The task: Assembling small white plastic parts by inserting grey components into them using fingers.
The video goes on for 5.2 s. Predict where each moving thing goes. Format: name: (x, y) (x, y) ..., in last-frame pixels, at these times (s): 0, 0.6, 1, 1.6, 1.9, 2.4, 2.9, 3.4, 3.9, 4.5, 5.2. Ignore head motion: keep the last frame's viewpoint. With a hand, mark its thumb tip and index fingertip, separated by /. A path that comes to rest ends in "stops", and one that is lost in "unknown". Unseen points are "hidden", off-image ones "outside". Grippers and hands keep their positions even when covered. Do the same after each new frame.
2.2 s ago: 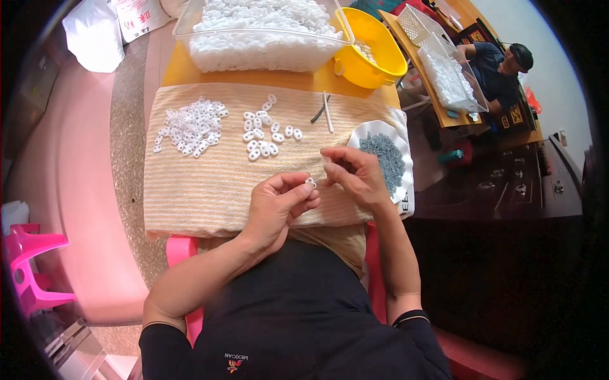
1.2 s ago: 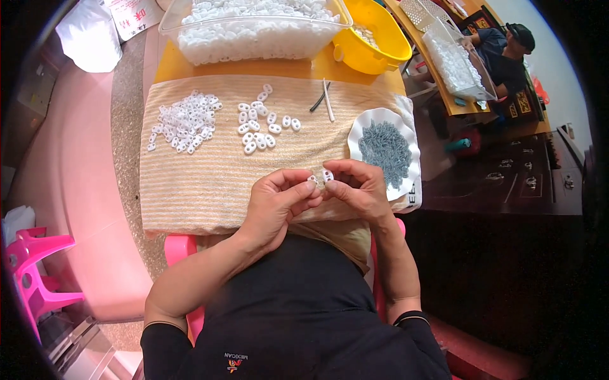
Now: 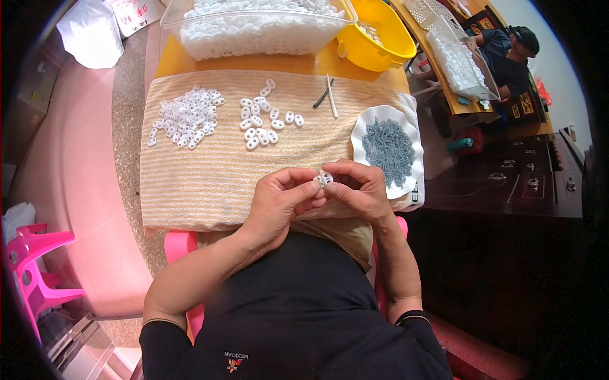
white oval two-hole plastic shell: (327, 179) (328, 182) (328, 182) (329, 184) (329, 185) (329, 187) (330, 189) (327, 195) (326, 192) (377, 142) hidden
small white plastic insert: (320, 180) (320, 181) (322, 181) (322, 184) (323, 184) (323, 186) (324, 188) (323, 193) hidden hidden hidden
left hand: (315, 183)/(317, 175) (317, 185)/(321, 177) (318, 185)/(321, 178) (317, 184)/(323, 179) (317, 186)/(322, 181) (316, 189)/(319, 182) (319, 191)/(317, 187) (320, 195)/(312, 196) (319, 192)/(313, 193) (315, 178)/(313, 186) (327, 192)/(319, 201)
right hand: (328, 188)/(324, 169) (330, 189)/(324, 172) (330, 188)/(324, 172) (331, 194)/(324, 173) (331, 194)/(324, 174) (332, 195)/(325, 176) (333, 200)/(326, 177) (327, 206)/(322, 186) (324, 203)/(319, 185) (375, 144)/(387, 129) (315, 125)/(314, 111)

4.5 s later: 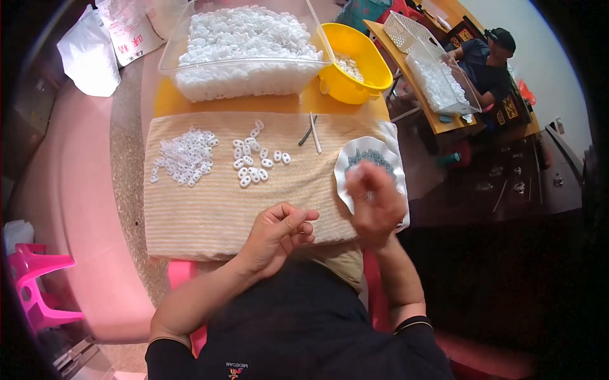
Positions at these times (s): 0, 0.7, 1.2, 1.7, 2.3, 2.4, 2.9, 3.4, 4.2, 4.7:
left hand: (302, 210)/(301, 218) (313, 222)/(307, 231) (307, 212)/(301, 219) (306, 212)/(303, 205) (306, 212)/(307, 208) (307, 212)/(307, 208) (307, 212)/(309, 208) (304, 208)/(305, 204) (295, 203)/(297, 197) (304, 213)/(305, 202)
right hand: (353, 177)/(363, 162) (301, 161)/(300, 148) (281, 164)/(283, 153) (267, 154)/(267, 147) (237, 149)/(238, 140) (228, 147)/(230, 139) (224, 143)/(227, 141) (236, 147)/(234, 141) (307, 205)/(302, 198) (309, 204)/(306, 199)

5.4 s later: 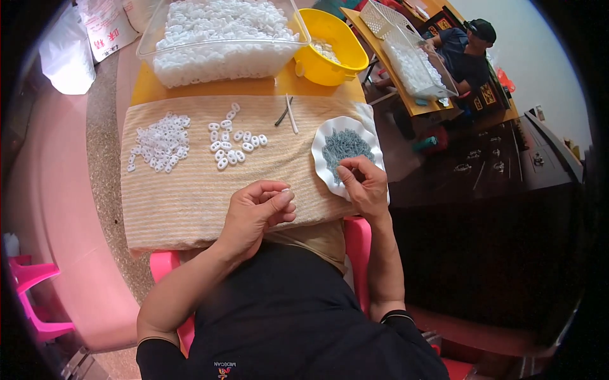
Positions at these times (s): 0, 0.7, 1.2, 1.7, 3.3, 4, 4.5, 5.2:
right hand: (341, 169)/(342, 168) (342, 142)/(343, 138) (338, 134)/(340, 135) (341, 146)/(339, 136) (344, 154)/(342, 150) (297, 196)/(296, 194) (293, 199)/(291, 195) (298, 192)/(296, 191)

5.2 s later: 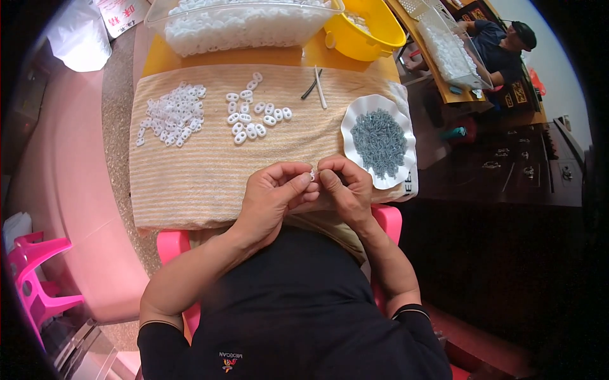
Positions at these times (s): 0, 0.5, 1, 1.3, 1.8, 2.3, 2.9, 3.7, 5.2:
small white plastic insert: (312, 176) (310, 174) (311, 176) (309, 173) (310, 174) (310, 176) (310, 175) (308, 170) (290, 156)
white oval two-hole plastic shell: (269, 121) (269, 121) (269, 121) (269, 121) (269, 121) (269, 121) (269, 121) (269, 121) (297, 160)
left hand: (307, 176)/(309, 169) (306, 177)/(307, 168) (306, 178)/(307, 171) (307, 177)/(306, 170) (307, 176)/(308, 170) (308, 178)/(309, 172) (306, 176)/(309, 172) (304, 174)/(304, 168) (286, 160)/(286, 153)
right hand: (323, 174)/(320, 172) (319, 175)/(318, 174) (317, 177)/(316, 177) (316, 176)/(313, 177) (318, 175)/(315, 172) (318, 174)/(313, 179) (320, 171)/(313, 176) (331, 159)/(321, 159) (306, 162)/(297, 152)

